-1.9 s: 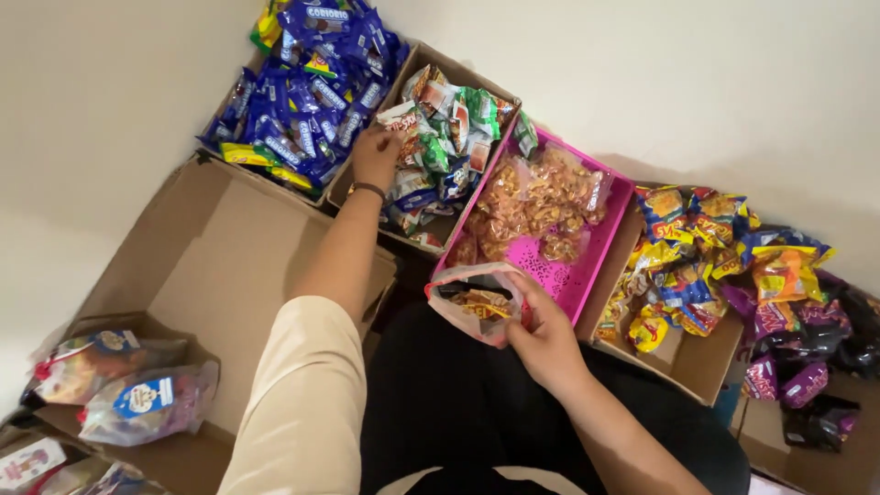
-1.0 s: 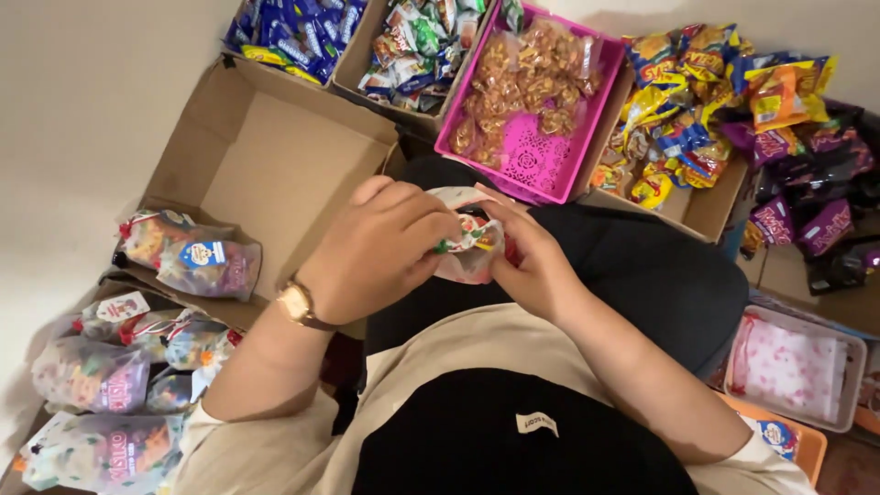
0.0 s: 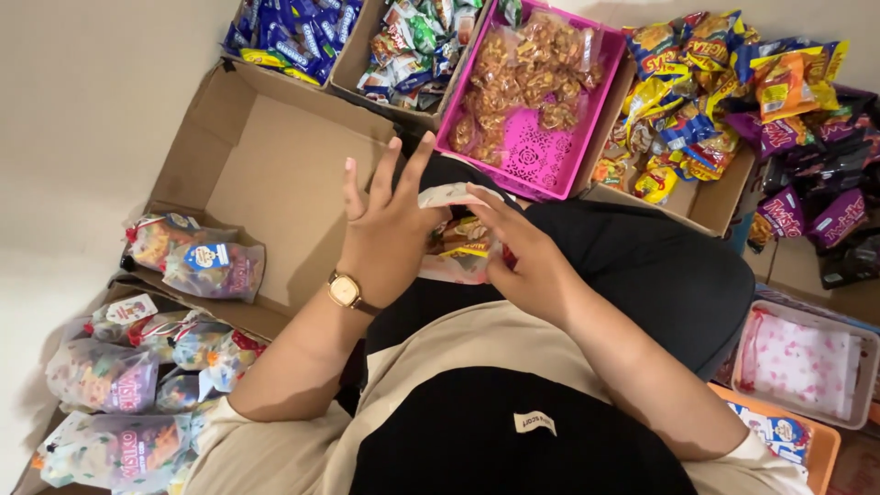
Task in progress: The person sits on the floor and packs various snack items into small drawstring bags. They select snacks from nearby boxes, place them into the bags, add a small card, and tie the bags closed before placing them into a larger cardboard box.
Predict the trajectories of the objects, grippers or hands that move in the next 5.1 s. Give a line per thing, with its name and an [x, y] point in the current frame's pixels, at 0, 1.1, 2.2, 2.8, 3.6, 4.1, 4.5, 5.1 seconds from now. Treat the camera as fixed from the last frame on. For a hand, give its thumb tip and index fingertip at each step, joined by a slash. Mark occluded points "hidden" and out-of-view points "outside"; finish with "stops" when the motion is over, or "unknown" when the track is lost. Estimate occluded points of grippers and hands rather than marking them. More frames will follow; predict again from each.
translucent drawstring bag with red cord: [459, 237] [458, 211] [336, 64] [349, 71] [400, 229] [434, 251] [435, 236] [414, 220]
green and white snack packet: hidden hidden [327, 55] [339, 61] hidden hidden hidden [396, 213]
blue snack packet: hidden hidden hidden [300, 48] [386, 211] [438, 230] [443, 219] [429, 203]
left hand: [438, 222]/[450, 204] [466, 225]/[470, 210] [288, 47]/[277, 22] [306, 56]/[299, 49] [356, 214]/[363, 202] [428, 230]/[423, 233] [444, 239]/[442, 231] [363, 237]/[361, 235]
right hand: [492, 256]/[464, 202] [492, 228]/[471, 165] [365, 80]/[355, 23] [380, 88]/[368, 30] [440, 250]/[403, 176] [462, 273]/[429, 203] [461, 251]/[443, 196] [463, 224]/[469, 163]

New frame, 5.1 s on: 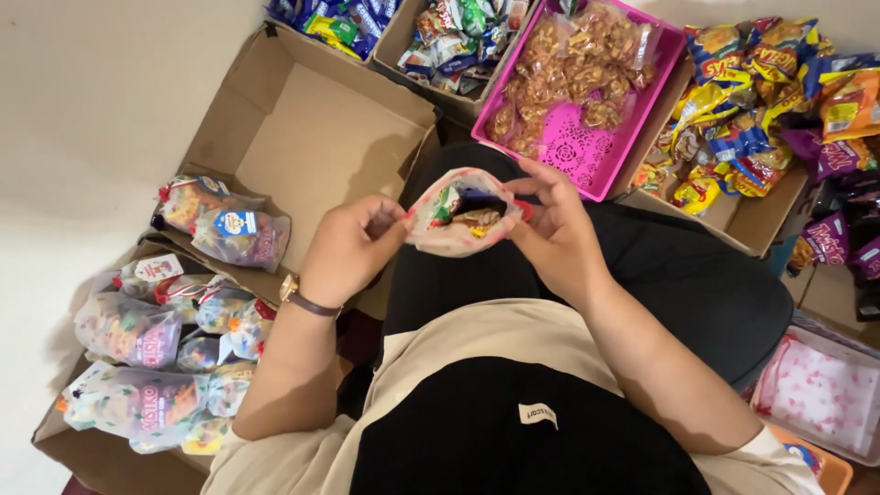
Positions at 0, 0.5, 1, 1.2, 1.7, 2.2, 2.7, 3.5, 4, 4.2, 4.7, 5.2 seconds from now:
translucent drawstring bag with red cord: [461, 214] [459, 207] [456, 209] [454, 211] [449, 212] [442, 224] [448, 213] [544, 236] [778, 336] [812, 352] [849, 367] [822, 346]
blue snack packet: [477, 199] [479, 192] [478, 193] [478, 193] [473, 193] hidden hidden hidden hidden hidden outside [855, 342]
left hand: [406, 226]/[404, 224] [390, 195]/[385, 187] [377, 197]/[373, 193] [372, 196]/[372, 193] [363, 194]/[358, 181] [374, 196]/[371, 186] [358, 191]/[358, 174] [503, 213]/[499, 211] [735, 296]/[731, 302] [780, 321]/[784, 327] [833, 328]/[833, 326] [794, 316]/[794, 315]
right hand: [510, 224]/[524, 162] [533, 211]/[539, 181] [542, 207]/[542, 183] [545, 208]/[542, 185] [550, 206]/[543, 189] [506, 230]/[477, 215] [495, 226]/[498, 225] [603, 239]/[599, 239] [865, 371]/[872, 348] outside [744, 448]/[752, 445] [746, 459]/[742, 460]

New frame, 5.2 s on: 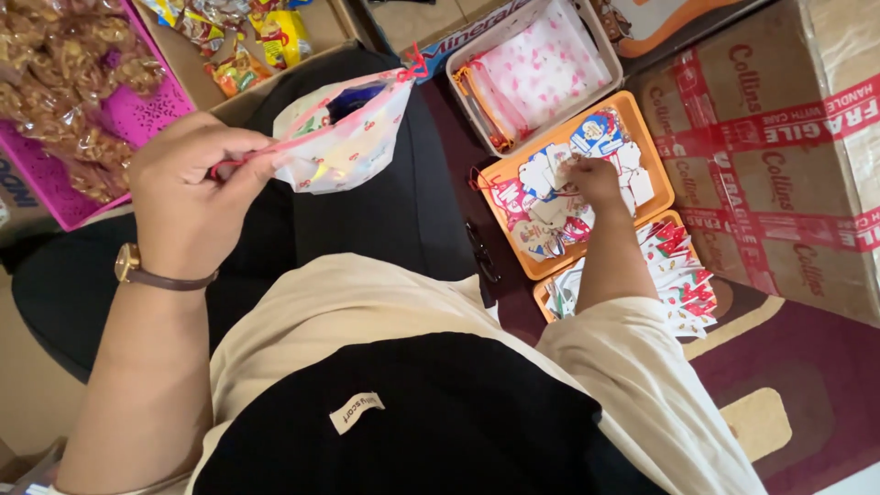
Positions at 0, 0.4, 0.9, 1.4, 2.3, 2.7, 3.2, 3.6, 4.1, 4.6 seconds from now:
translucent drawstring bag with red cord: [341, 133] [342, 137] [348, 145] [339, 157] [312, 173] [306, 170] [265, 201] [270, 304] [303, 257] [284, 279]
small gift tag card: hidden [597, 134] [564, 54] [379, 62] [339, 87] [356, 109] [308, 244] [324, 329] [300, 302] [322, 309]
left hand: [282, 146]/[273, 149] [289, 152]/[279, 156] [291, 163]/[287, 161] [283, 176]/[287, 175] [237, 191]/[229, 189] [158, 206]/[162, 202] [112, 196]/[147, 180] [290, 230]/[313, 227] [257, 198]/[273, 178] [240, 205]/[259, 184]
right hand: [572, 173]/[572, 177] [598, 149]/[595, 143] [566, 79]/[578, 18] [432, 111]/[385, 49] [441, 105]/[433, 106] [494, 103]/[514, 112] [492, 131]/[535, 154] [231, 204]/[256, 205] [321, 193]/[320, 182] [302, 246]/[294, 245]

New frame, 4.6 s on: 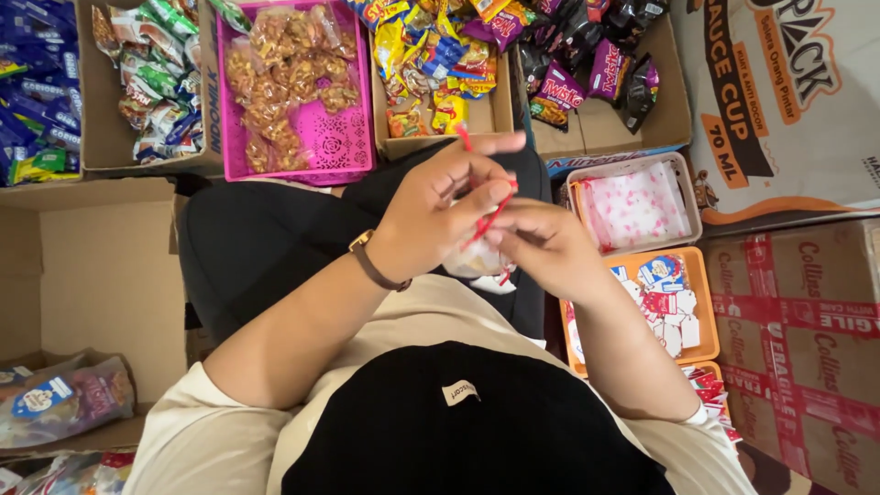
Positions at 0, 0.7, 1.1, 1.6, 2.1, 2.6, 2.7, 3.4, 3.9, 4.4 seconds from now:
translucent drawstring bag with red cord: [476, 253] [470, 235] [478, 259] [472, 257] [476, 267] [473, 242] [469, 245] [477, 253] [494, 230] [486, 217]
small gift tag card: [492, 285] [474, 283] [475, 291] hidden hidden hidden [496, 281] [501, 280] [504, 279] [496, 265]
left hand: [506, 187]/[511, 181] [452, 220]/[483, 161] [471, 257]/[508, 209] [478, 237]/[509, 192] [486, 237]/[505, 217] [445, 181]/[456, 186] [432, 171]/[441, 174] [467, 289]/[470, 285] [486, 262]/[508, 227] [483, 238]/[497, 187]
right hand: [484, 239]/[479, 236] [497, 216]/[489, 228] [492, 254]/[487, 250] [485, 246]/[486, 251] [491, 245]/[493, 250] [511, 270]/[512, 273] [516, 276]/[513, 278] [484, 243]/[487, 230] [515, 174]/[515, 151] [500, 240]/[514, 217]

